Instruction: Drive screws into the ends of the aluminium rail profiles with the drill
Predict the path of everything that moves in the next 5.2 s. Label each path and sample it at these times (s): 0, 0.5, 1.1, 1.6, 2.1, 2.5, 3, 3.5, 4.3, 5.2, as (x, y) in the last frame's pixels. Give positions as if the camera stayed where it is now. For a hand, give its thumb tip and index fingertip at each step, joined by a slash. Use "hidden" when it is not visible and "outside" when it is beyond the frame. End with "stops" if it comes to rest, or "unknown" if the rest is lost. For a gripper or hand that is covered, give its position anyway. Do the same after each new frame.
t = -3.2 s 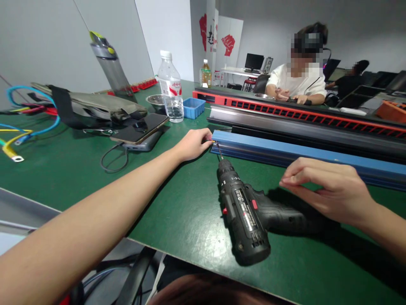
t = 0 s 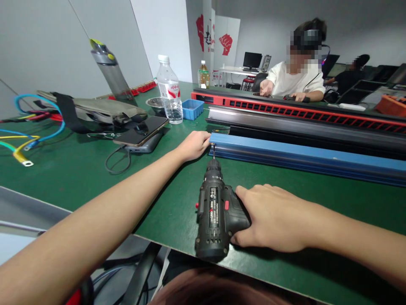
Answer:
right hand: (234, 235)/(242, 214) (236, 240)/(245, 223) (236, 243)/(247, 223) stops

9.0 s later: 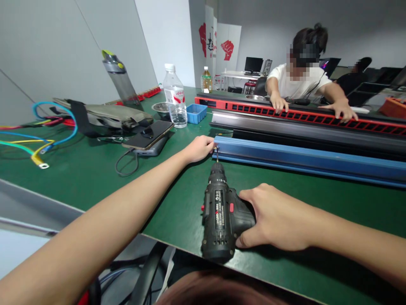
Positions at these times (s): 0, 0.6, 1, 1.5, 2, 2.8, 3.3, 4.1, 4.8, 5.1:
right hand: (240, 247)/(252, 224) (238, 247)/(248, 227) (237, 246)/(247, 227) (236, 245)/(245, 229) (235, 246)/(246, 229) (236, 247)/(247, 225) (237, 246)/(249, 223) (231, 246)/(240, 223) (236, 249)/(246, 225) (236, 248)/(246, 224)

